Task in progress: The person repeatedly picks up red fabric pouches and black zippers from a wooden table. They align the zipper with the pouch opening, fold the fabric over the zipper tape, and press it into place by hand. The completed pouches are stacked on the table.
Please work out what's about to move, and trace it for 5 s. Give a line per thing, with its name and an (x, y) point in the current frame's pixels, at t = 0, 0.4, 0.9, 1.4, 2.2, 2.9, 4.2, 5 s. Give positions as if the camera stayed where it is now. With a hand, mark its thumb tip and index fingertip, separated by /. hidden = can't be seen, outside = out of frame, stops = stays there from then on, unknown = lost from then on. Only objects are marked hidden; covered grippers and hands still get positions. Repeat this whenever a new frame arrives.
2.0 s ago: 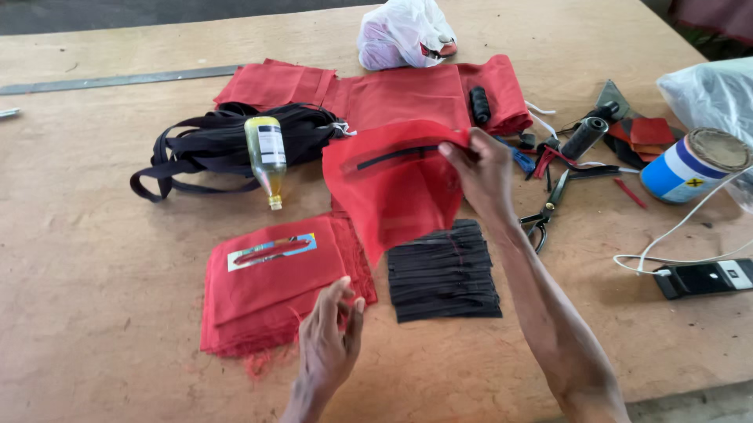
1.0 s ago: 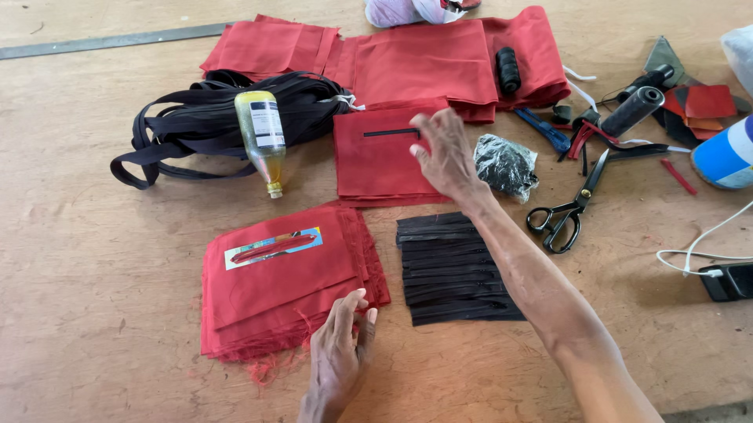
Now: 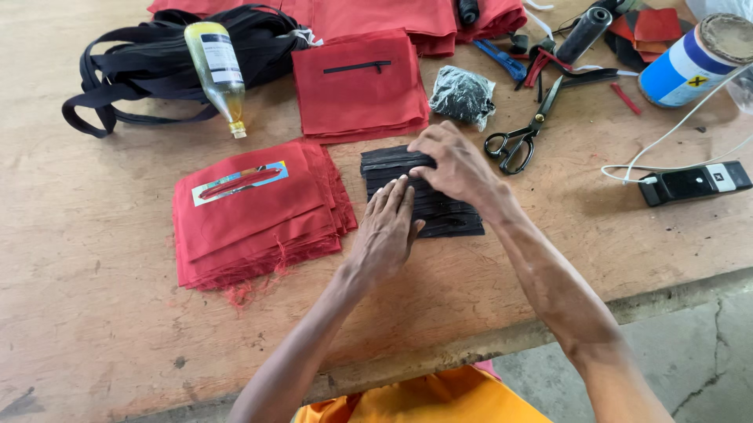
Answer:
short black zipper: (402, 160) (422, 132) (408, 184) (386, 212) (398, 220) (394, 312) (385, 268) (374, 297)
left hand: (421, 217)/(407, 183) (426, 207)/(407, 167) (411, 181)/(407, 162) (369, 219)/(345, 192) (403, 230)/(394, 221) (383, 338)/(387, 321) (383, 279)/(384, 268) (325, 251)/(332, 240)
right hand: (411, 175)/(410, 151) (433, 138)/(433, 138) (428, 189)/(428, 174) (431, 196)/(429, 184) (413, 223)/(412, 203) (438, 286)/(433, 267) (429, 268)/(434, 250) (432, 252)/(431, 245)

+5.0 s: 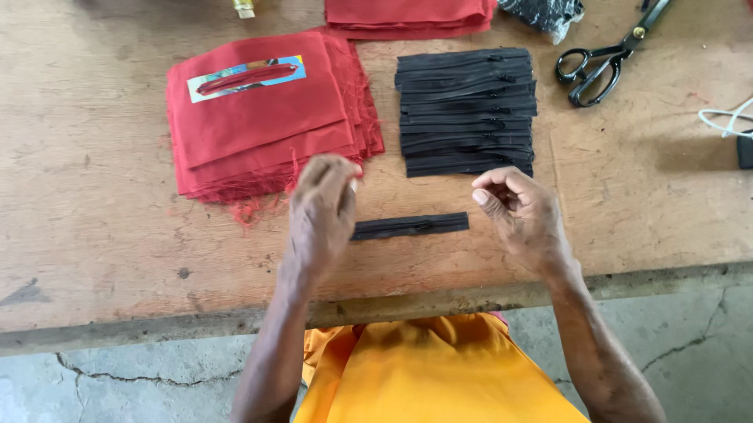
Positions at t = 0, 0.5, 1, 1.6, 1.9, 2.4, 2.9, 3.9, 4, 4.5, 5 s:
red fabric pouch panel with slit: (256, 100) (260, 117) (282, 99) (264, 106) (361, 166) (500, 202) (446, 352) (394, 254) (392, 251) (387, 246) (398, 244)
left hand: (350, 180)/(360, 168) (324, 126)/(323, 119) (263, 94)/(268, 93) (144, 114)/(151, 72) (237, 160)/(247, 123) (401, 187)/(414, 167) (335, 306)/(351, 301) (336, 255)/(314, 250) stops
right hand: (476, 196)/(475, 186) (373, 159)/(363, 130) (359, 172)/(331, 133) (379, 246)/(348, 135) (454, 166)/(463, 138) (546, 191)/(564, 148) (531, 297)/(535, 278) (461, 240)/(464, 234) (460, 241)/(462, 235) (459, 242)/(462, 236) (462, 238)/(468, 230)

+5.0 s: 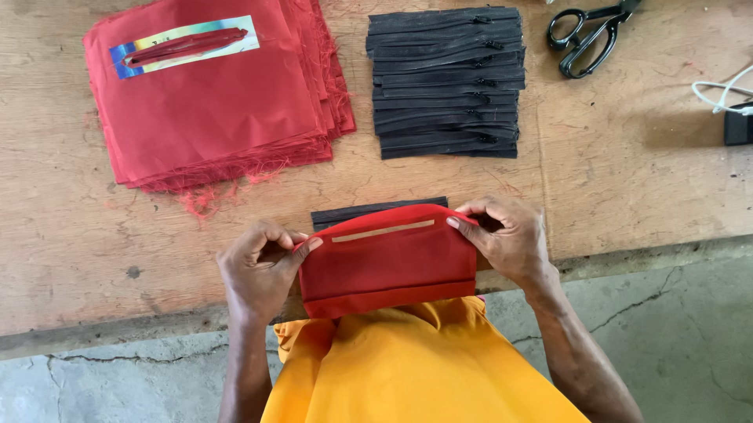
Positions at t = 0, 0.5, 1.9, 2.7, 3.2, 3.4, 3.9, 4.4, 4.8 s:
red fabric pouch panel with slit: (387, 260) (386, 253) (383, 243) (383, 242) (383, 242) (382, 246) stops
left hand: (312, 240)/(287, 248) (310, 232)/(286, 235) (312, 216)/(282, 202) (311, 211)/(283, 202) (312, 213)/(282, 203) (312, 214)/(283, 203) (314, 216)/(287, 205) (319, 219)/(289, 189) (318, 220)/(290, 195)
right hand: (453, 222)/(460, 213) (451, 214)/(459, 207) (447, 215)/(470, 192) (447, 219)/(438, 211) (446, 222)/(435, 212) (428, 228)/(421, 218) (379, 229)/(376, 221) stops

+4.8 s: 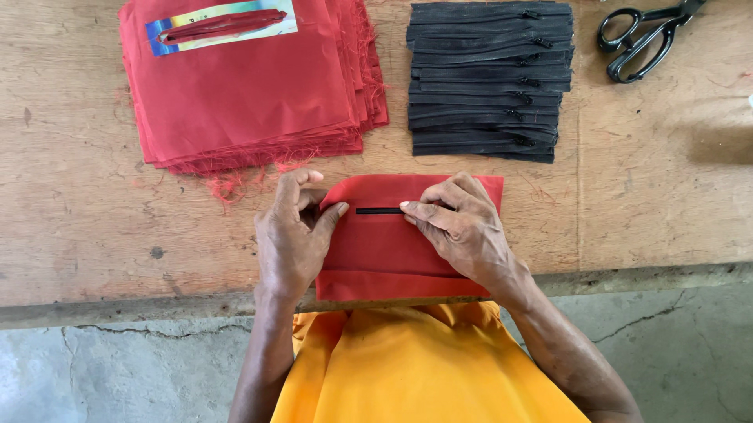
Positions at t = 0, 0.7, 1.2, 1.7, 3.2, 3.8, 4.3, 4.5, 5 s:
red fabric pouch panel with slit: (407, 237) (409, 237) (414, 242) (415, 247) (440, 262) (508, 287) (518, 297) (520, 295) (507, 285)
short black zipper: (392, 210) (392, 210) (392, 210) hidden (426, 214) (488, 223) (503, 235) (498, 233) (486, 226)
left hand: (343, 204)/(316, 176) (344, 207)/(318, 182) (341, 221)/(364, 199) (415, 214)/(420, 205) (343, 217)/(347, 199) (450, 215)/(440, 199) (466, 223)/(479, 207) (486, 222)/(491, 205) (430, 215)/(420, 206)
right hand: (406, 216)/(408, 210) (407, 214)/(409, 207) (417, 227)/(412, 197) (431, 215)/(428, 198) (498, 212)/(502, 194) (499, 231)/(511, 177) (497, 205)/(502, 194) (494, 217)/(503, 199) (498, 204)/(504, 197)

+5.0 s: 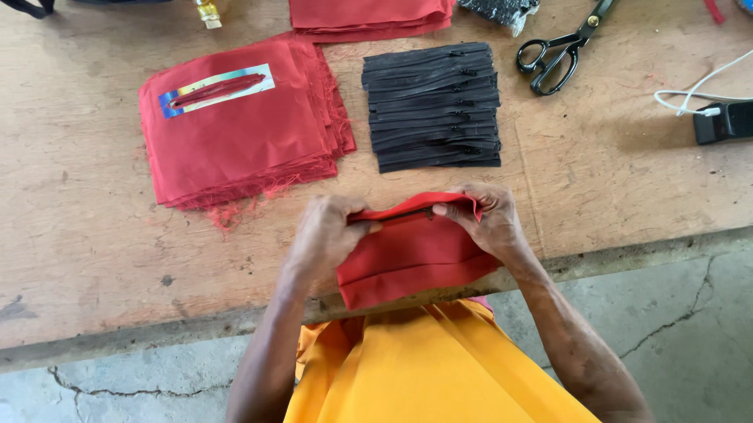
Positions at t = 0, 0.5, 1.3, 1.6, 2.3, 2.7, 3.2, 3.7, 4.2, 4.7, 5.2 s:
red fabric pouch panel with slit: (414, 249) (413, 267) (432, 233) (444, 230) (415, 8) outside outside stops
short black zipper: (406, 216) (413, 213) (431, 205) (430, 221) outside outside stops
short black zipper: hidden hidden hidden hidden hidden hidden hidden hidden (458, 40) (511, 110) (439, 221)
left hand: (377, 226)/(369, 220) (396, 254)/(409, 243) (336, 209)/(336, 188) (336, 218)/(310, 212) outside outside outside (417, 30)/(429, 6) (445, 75)/(457, 27) (448, 94)/(453, 72) (437, 218)/(433, 186)
right hand: (436, 213)/(440, 207) (429, 251)/(422, 234) (508, 191)/(510, 176) (520, 204)/(516, 189) outside outside outside outside (476, 62)/(472, 57) (543, 136)/(550, 105) (479, 196)/(472, 178)

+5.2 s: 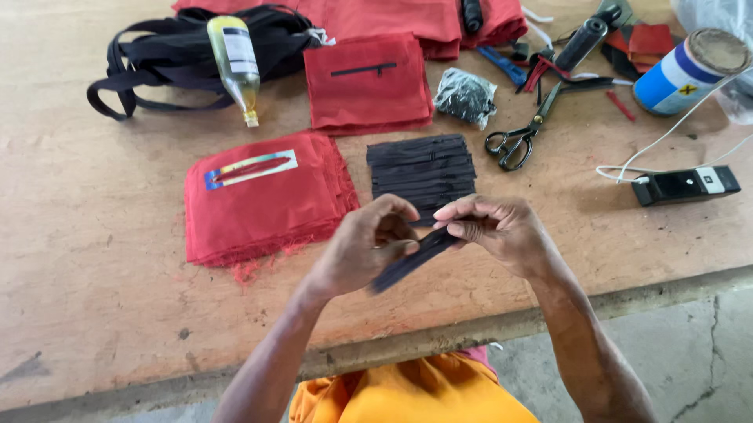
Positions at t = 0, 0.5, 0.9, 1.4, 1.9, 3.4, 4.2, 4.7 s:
short black zipper: (421, 250) (394, 240) (397, 273) (368, 259) (368, 259) (374, 256) (366, 264) (366, 264)
left hand: (418, 246)/(414, 220) (406, 255)/(390, 242) (379, 286)/(385, 277) (374, 264)/(389, 254) (389, 256)/(388, 247) (385, 257)/(385, 246) (340, 238)/(341, 230) (304, 203)/(299, 191)
right hand: (452, 230)/(445, 217) (409, 244)/(411, 231) (414, 270)/(414, 259) (405, 256)/(412, 248) (414, 251)/(420, 233) (418, 246)/(421, 237) (418, 240)/(420, 234) (386, 241)/(387, 236)

